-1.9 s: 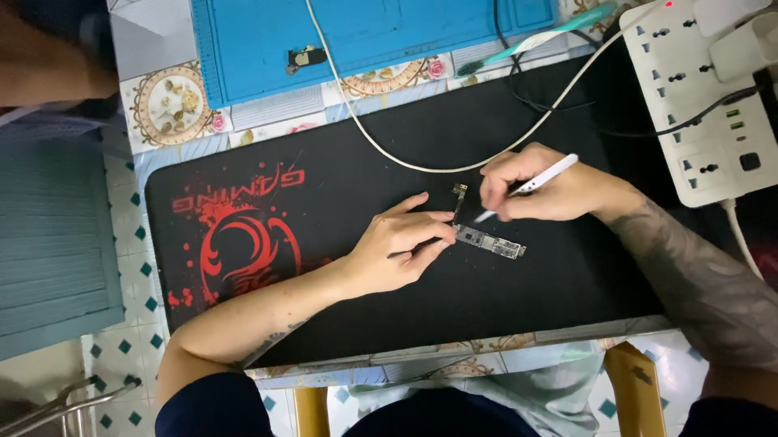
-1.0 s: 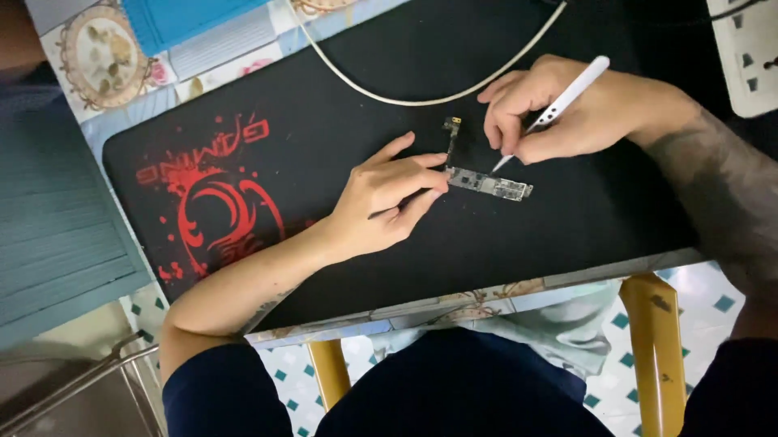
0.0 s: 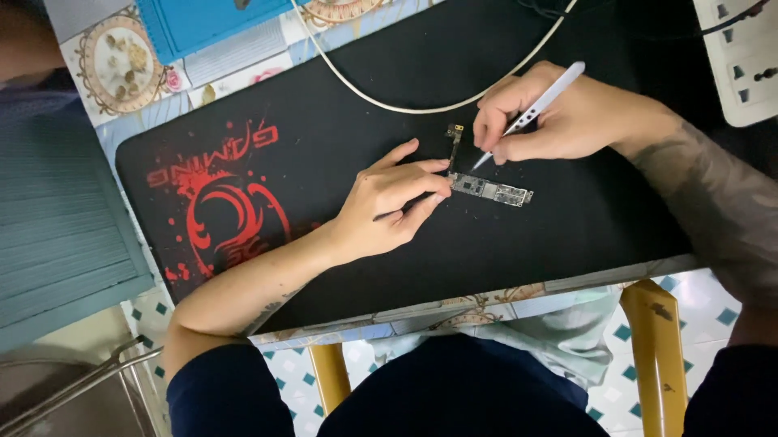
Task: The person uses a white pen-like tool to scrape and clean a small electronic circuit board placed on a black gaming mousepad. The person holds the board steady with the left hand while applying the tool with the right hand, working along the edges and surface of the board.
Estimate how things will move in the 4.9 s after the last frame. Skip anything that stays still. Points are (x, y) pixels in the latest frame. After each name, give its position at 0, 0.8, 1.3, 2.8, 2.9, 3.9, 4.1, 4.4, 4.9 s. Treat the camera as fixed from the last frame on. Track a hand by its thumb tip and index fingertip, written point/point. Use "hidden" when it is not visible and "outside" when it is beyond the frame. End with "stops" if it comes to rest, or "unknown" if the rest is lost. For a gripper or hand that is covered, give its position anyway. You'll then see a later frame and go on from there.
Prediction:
white tweezers: (529, 115) (546, 115) (545, 111) (536, 114) (542, 116) (505, 116) (478, 115) (473, 144) (512, 98)
small L-shaped circuit board: (489, 189) (487, 190) (486, 190) (487, 191) (485, 191) (469, 172) (442, 152) (436, 160) (444, 167)
thin black stick tool: (394, 214) (392, 215) (391, 215) (393, 215) (391, 215) (399, 245) (415, 246) (384, 221) (396, 218)
left hand: (439, 193)/(444, 196) (439, 196)/(442, 198) (439, 196)/(442, 198) (438, 194)/(441, 198) (437, 194)/(441, 199) (439, 203)/(439, 211) (455, 229)/(449, 227) (436, 204)/(436, 204) (440, 211)/(443, 206)
right hand: (495, 160)/(502, 162) (502, 159)/(514, 161) (499, 159)/(513, 162) (497, 157)/(505, 160) (504, 158)/(518, 161) (492, 172)/(469, 122) (460, 144)/(446, 115) (460, 146)/(446, 155) (487, 101)/(471, 90)

